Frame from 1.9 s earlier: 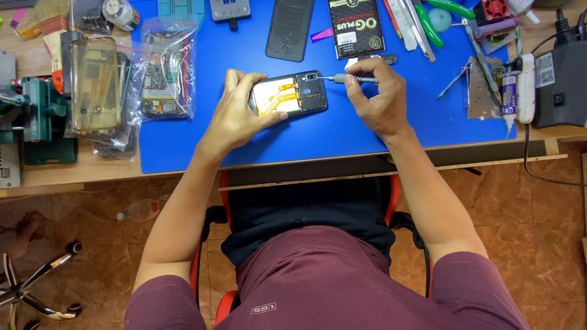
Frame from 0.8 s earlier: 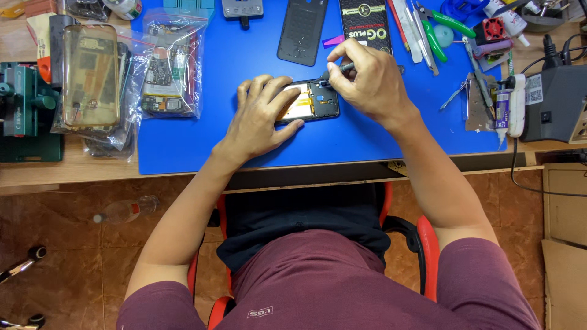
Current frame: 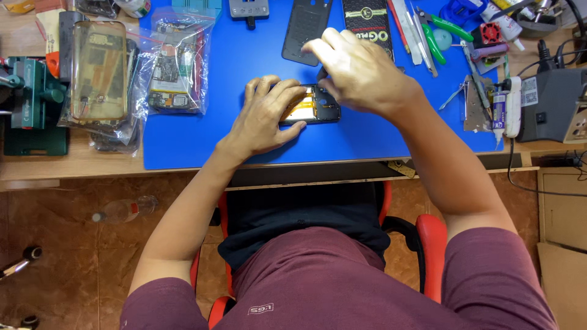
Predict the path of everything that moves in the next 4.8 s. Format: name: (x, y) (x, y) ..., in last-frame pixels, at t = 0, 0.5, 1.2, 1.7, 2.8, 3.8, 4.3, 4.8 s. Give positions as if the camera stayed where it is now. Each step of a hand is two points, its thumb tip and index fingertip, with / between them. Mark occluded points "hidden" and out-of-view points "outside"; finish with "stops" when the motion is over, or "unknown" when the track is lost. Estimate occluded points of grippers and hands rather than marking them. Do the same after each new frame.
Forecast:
small gray screwdriver: (325, 73) (325, 72) (329, 71) (328, 69) (358, 66) (350, 71) stops
left hand: (303, 124)/(305, 89) (304, 125)/(304, 90) (314, 87)/(315, 83) stops
right hand: (325, 79)/(307, 51) (330, 86)/(305, 47) (333, 80)/(310, 51) (329, 81)/(308, 47) (350, 61)/(351, 48) (351, 82)/(331, 57) (350, 70)/(341, 54) (347, 74)/(337, 56)

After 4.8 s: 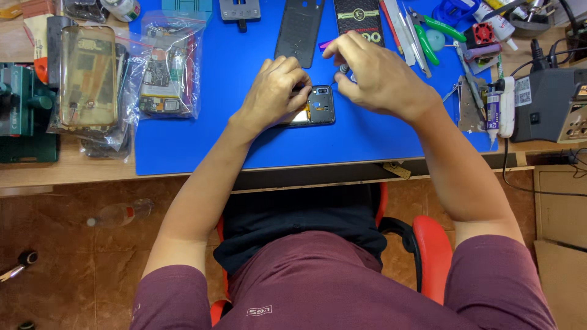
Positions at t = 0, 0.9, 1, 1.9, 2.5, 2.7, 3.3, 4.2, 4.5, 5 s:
small gray screwdriver: (343, 72) (347, 70) (347, 74) (377, 72) (375, 74) (360, 85) (355, 88) (336, 102) (317, 102) (317, 95)
left hand: (309, 87)/(304, 88) (308, 87)/(304, 88) (309, 87)/(305, 87) (329, 89)/(322, 87) (304, 47)/(305, 48) (303, 63)/(309, 60) (304, 85)/(321, 78) (284, 68)/(298, 64) (286, 74)/(297, 71) (288, 81)/(299, 76)
right hand: (339, 77)/(328, 59) (340, 67)/(340, 53) (342, 84)/(331, 59) (376, 66)/(382, 58) (373, 72)/(380, 59) (358, 80)/(361, 69) (353, 81)/(357, 71) (335, 98)/(336, 86) (304, 89)/(315, 76) (316, 105)/(301, 69)

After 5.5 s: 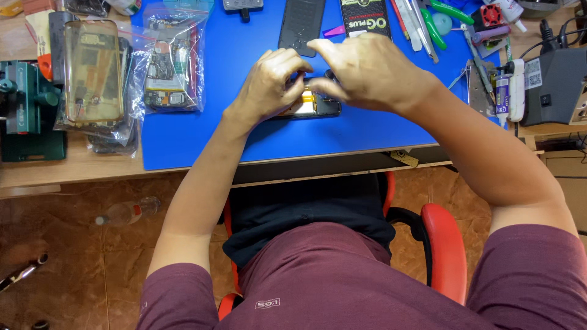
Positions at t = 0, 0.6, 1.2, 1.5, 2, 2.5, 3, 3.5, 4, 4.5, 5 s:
small gray screwdriver: (328, 80) (328, 80) (354, 76) (348, 93) (348, 89) (345, 90) (340, 90) (336, 90) (330, 99) stops
left hand: (302, 76)/(308, 72) (304, 85)/(309, 81) (304, 66)/(299, 66) (302, 43)/(307, 33) (304, 50)/(304, 50) (303, 56)/(303, 55) (302, 57)/(302, 56) (302, 58)/(302, 58) (306, 70)/(306, 70) (319, 114)/(309, 108) (318, 112)/(311, 109)
right hand: (310, 88)/(315, 43) (338, 86)/(309, 63) (350, 74)/(343, 53) (340, 94)/(334, 74) (329, 84)/(331, 73) (329, 77)/(337, 77) (326, 81)/(331, 81) (323, 85)/(330, 83) (321, 115)/(311, 65) (319, 108)/(316, 71) (320, 101)/(309, 74)

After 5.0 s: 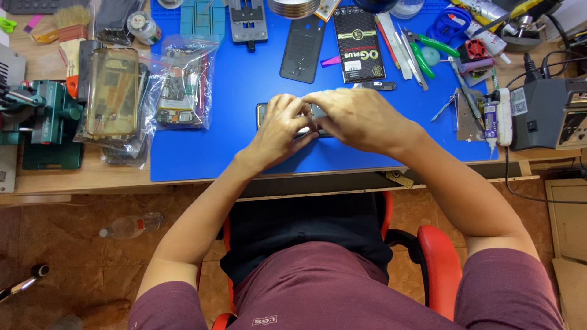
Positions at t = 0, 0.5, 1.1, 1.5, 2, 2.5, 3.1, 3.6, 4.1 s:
small gray screwdriver: (324, 124) (332, 119) (354, 114) (359, 111) (363, 117) (353, 121) (346, 122) (345, 122) (350, 121)
left hand: (316, 133)/(309, 130) (314, 133)/(309, 130) (326, 128)/(320, 123) (327, 124)/(322, 123) (312, 113)/(311, 111) (312, 113)/(310, 111) (317, 116)/(317, 113) (319, 117)/(321, 116) (320, 118)/(322, 117)
right hand: (315, 122)/(305, 98) (324, 121)/(315, 103) (347, 112)/(346, 94) (353, 108)/(352, 93) (352, 115)/(352, 96) (335, 117)/(339, 105) (352, 132)/(323, 102) (351, 134)/(323, 110) (351, 136)/(329, 106)

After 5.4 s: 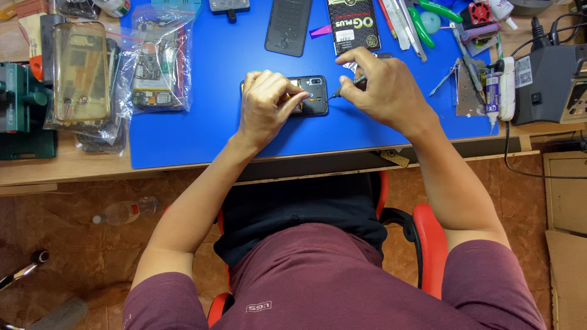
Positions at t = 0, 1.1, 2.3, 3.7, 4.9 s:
small gray screwdriver: (351, 86) (338, 89) (357, 87) (338, 88) (360, 63)
left hand: (311, 94)/(295, 97) (307, 92)/(301, 91) (303, 90)/(306, 82) (305, 92)/(306, 86) (302, 84)/(296, 84)
right hand: (343, 82)/(339, 63) (323, 85)/(324, 62) (349, 85)/(346, 69) (339, 98)/(315, 73) (359, 58)/(358, 50)

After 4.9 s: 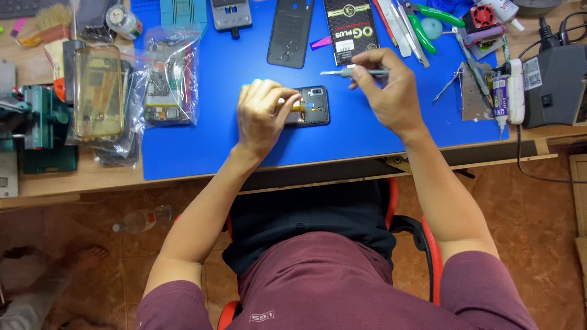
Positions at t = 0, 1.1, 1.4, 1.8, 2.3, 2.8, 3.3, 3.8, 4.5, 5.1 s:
opened smartphone: (288, 107) (291, 110) (290, 109) (290, 101) (292, 104) (274, 76) (255, 78) (252, 81) (254, 86) (259, 92)
small gray screwdriver: (358, 72) (356, 78) (356, 78) (354, 77) (354, 79) (349, 86) (349, 86) (338, 72) (321, 50) (337, 48)
left hand: (301, 96)/(295, 96) (280, 137)/(277, 85) (281, 136)/(278, 84) (282, 111)/(279, 89) (284, 108)/(279, 101) (270, 93)/(255, 77) (251, 81)/(256, 69) (249, 83)/(257, 70) (252, 87)/(256, 74) (258, 97)/(255, 77)
right hand: (355, 69)/(353, 61) (357, 76)/(355, 68) (358, 76)/(353, 70) (356, 77)/(351, 71) (354, 79)/(352, 68) (333, 123)/(334, 119) (320, 149)/(323, 143) (304, 48)/(302, 40) (321, 62)/(326, 50) (411, 5)/(406, 7)

